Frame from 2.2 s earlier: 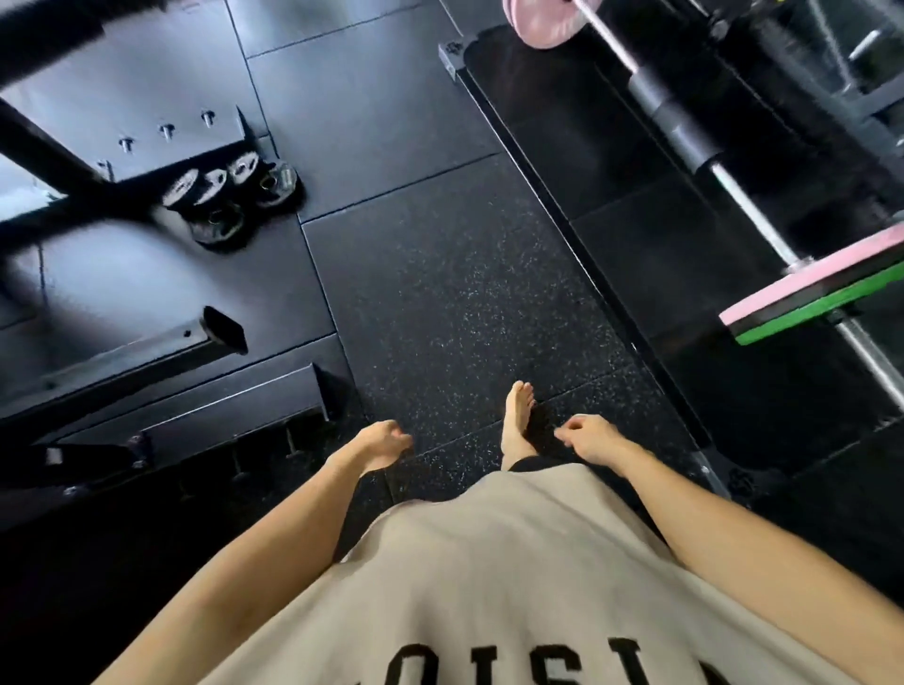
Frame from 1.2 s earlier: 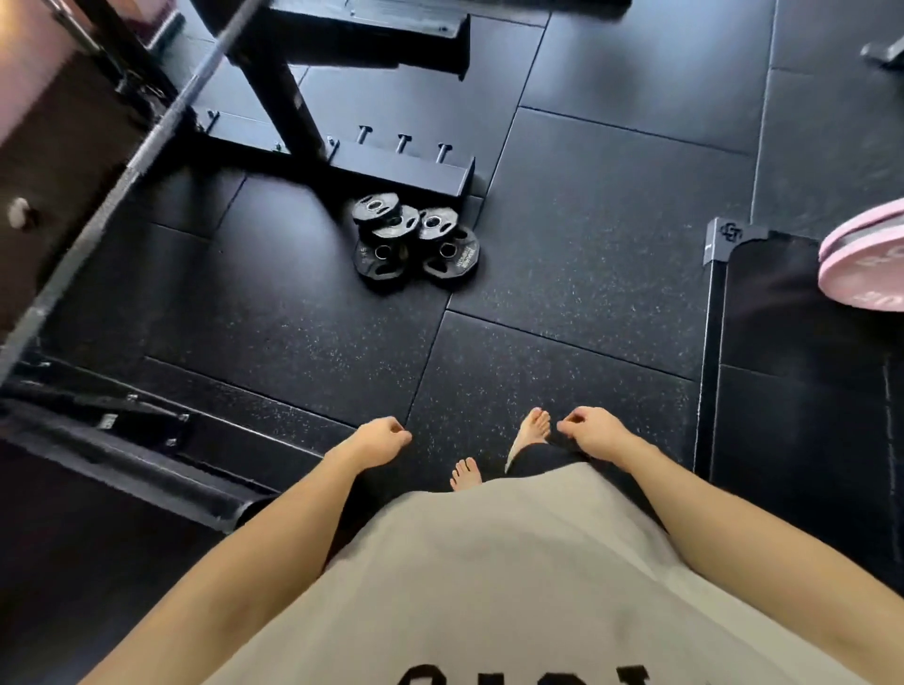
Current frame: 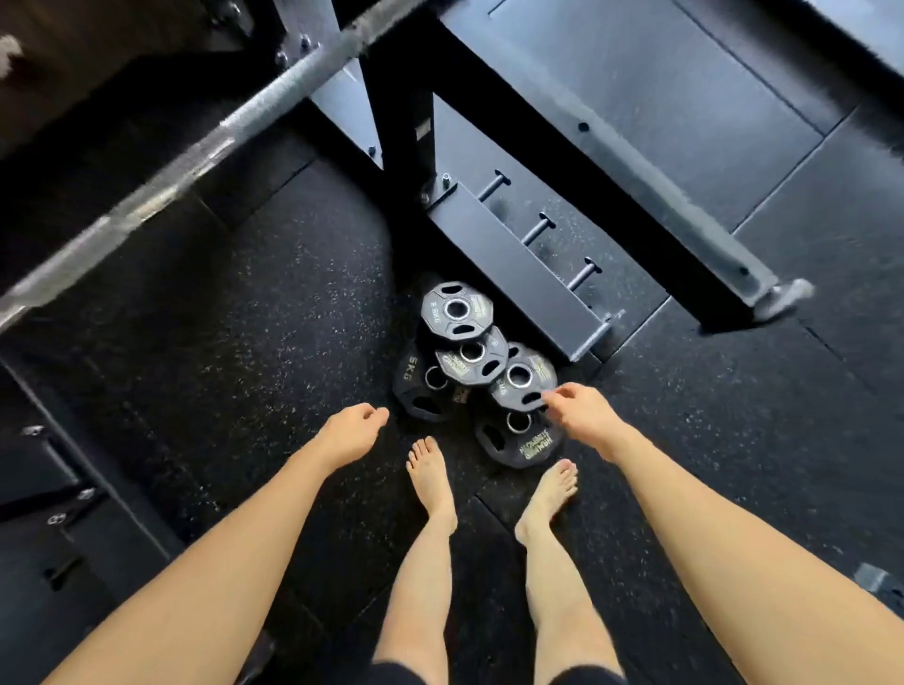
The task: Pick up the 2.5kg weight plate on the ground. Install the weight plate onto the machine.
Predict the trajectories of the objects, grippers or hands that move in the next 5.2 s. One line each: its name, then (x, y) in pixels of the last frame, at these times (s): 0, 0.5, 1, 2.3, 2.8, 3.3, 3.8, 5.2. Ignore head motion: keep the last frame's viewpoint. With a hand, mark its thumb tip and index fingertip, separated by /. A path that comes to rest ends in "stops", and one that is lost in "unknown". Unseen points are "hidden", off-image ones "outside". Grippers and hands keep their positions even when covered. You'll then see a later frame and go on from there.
black 2.5kg Hammer Strength weight plate: (456, 309) (456, 309) (456, 317) outside hidden hidden hidden hidden
left hand: (385, 409)/(384, 427) (421, 314)/(419, 324) (439, 330)/(434, 325) outside unknown
right hand: (541, 397)/(543, 417) (490, 320)/(494, 331) (467, 341)/(472, 341) outside unknown

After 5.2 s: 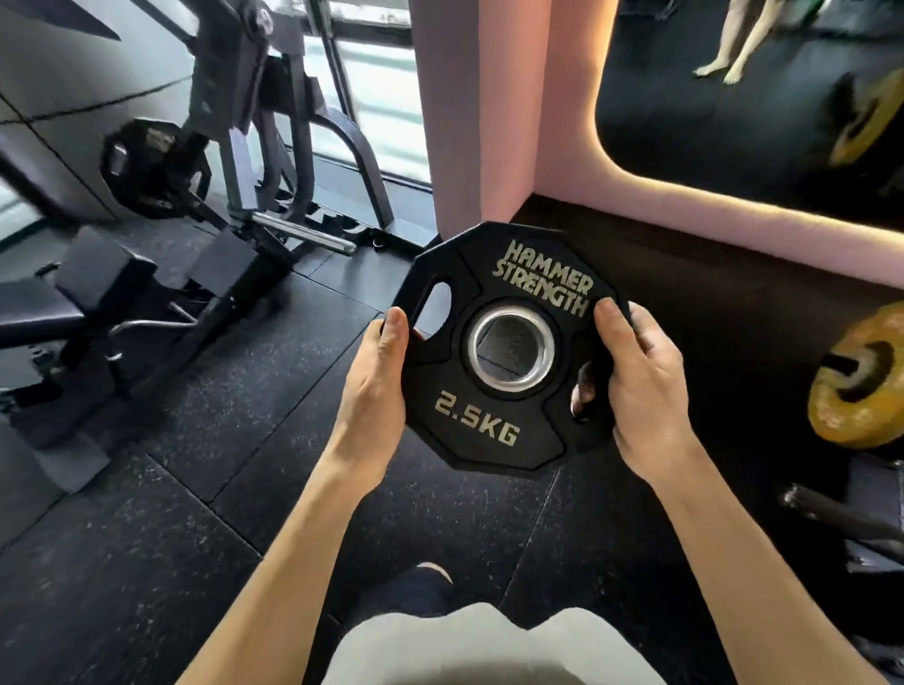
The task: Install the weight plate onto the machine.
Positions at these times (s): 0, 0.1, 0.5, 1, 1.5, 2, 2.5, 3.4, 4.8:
black 2.5kg Hammer Strength weight plate: (510, 347) (509, 299) (517, 126) (619, 15) outside outside outside hidden hidden
left hand: (396, 309)/(428, 335) (411, 249)/(437, 278) (458, 80)/(474, 112) outside outside outside outside unknown
right hand: (599, 301)/(577, 303) (587, 246)/(570, 250) (577, 94)/(567, 100) outside outside outside outside unknown

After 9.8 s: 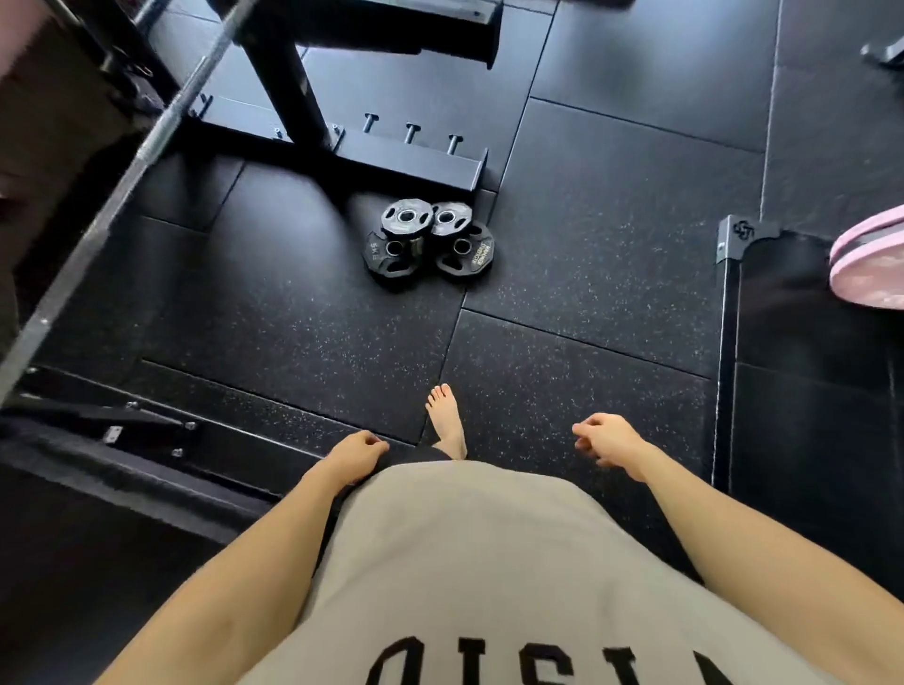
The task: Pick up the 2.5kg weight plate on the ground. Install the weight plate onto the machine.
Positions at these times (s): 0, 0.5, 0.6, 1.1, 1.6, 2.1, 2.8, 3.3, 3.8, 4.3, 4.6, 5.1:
black 2.5kg Hammer Strength weight plate: (407, 216) (407, 216) (407, 216) (407, 216) (407, 217) (409, 221) (376, 107) outside (332, 17) (636, 624) outside outside
left hand: (384, 442)/(380, 451) (347, 257)/(345, 269) (345, 237)/(344, 250) (366, 204)/(366, 213) (386, 204)/(381, 212) (390, 209)/(384, 218) (338, 96)/(338, 111) outside (307, 77)/(328, 103) outside outside unknown
right hand: (577, 426)/(575, 435) (513, 221)/(512, 231) (503, 197)/(503, 207) (443, 183)/(444, 188) (424, 216)/(437, 215) (426, 216)/(434, 211) (404, 92)/(407, 89) outside outside (498, 570)/(467, 577) outside unknown

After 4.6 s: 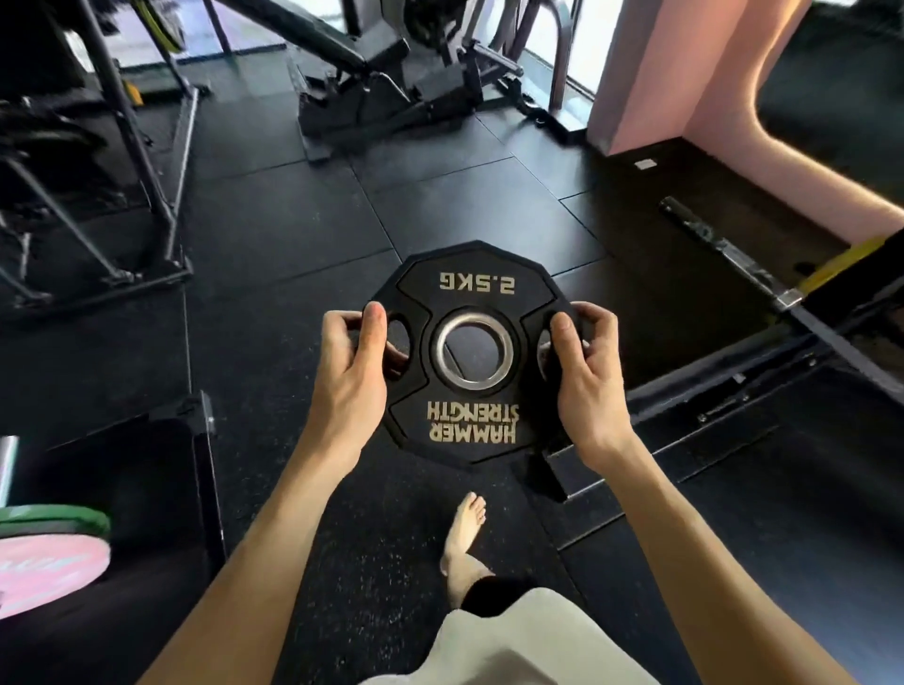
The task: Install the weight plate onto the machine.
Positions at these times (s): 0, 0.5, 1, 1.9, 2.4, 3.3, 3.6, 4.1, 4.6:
black 2.5kg Hammer Strength weight plate: (473, 352) (409, 158) (409, 46) outside outside outside outside outside outside
left hand: (372, 305)/(380, 329) (339, 116)/(349, 143) (367, 11)/(373, 34) outside outside outside outside outside outside
right hand: (559, 316)/(563, 310) (462, 123)/(464, 122) (451, 31)/(453, 31) outside outside outside outside outside outside

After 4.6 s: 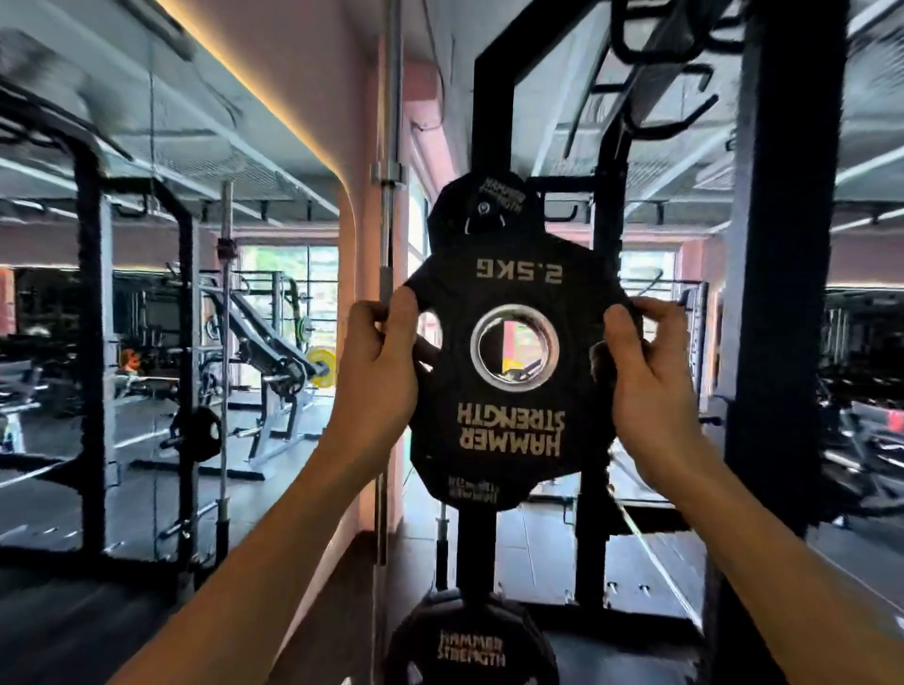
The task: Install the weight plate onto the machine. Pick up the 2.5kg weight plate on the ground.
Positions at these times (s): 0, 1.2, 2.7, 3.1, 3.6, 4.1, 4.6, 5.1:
black 2.5kg Hammer Strength weight plate: (514, 349) (485, 223) hidden hidden hidden hidden hidden hidden
left hand: (398, 288)/(409, 322) (438, 187)/(436, 199) (408, 680)/outside outside unknown
right hand: (616, 308)/(618, 310) (535, 191)/(542, 192) (536, 675)/outside outside unknown

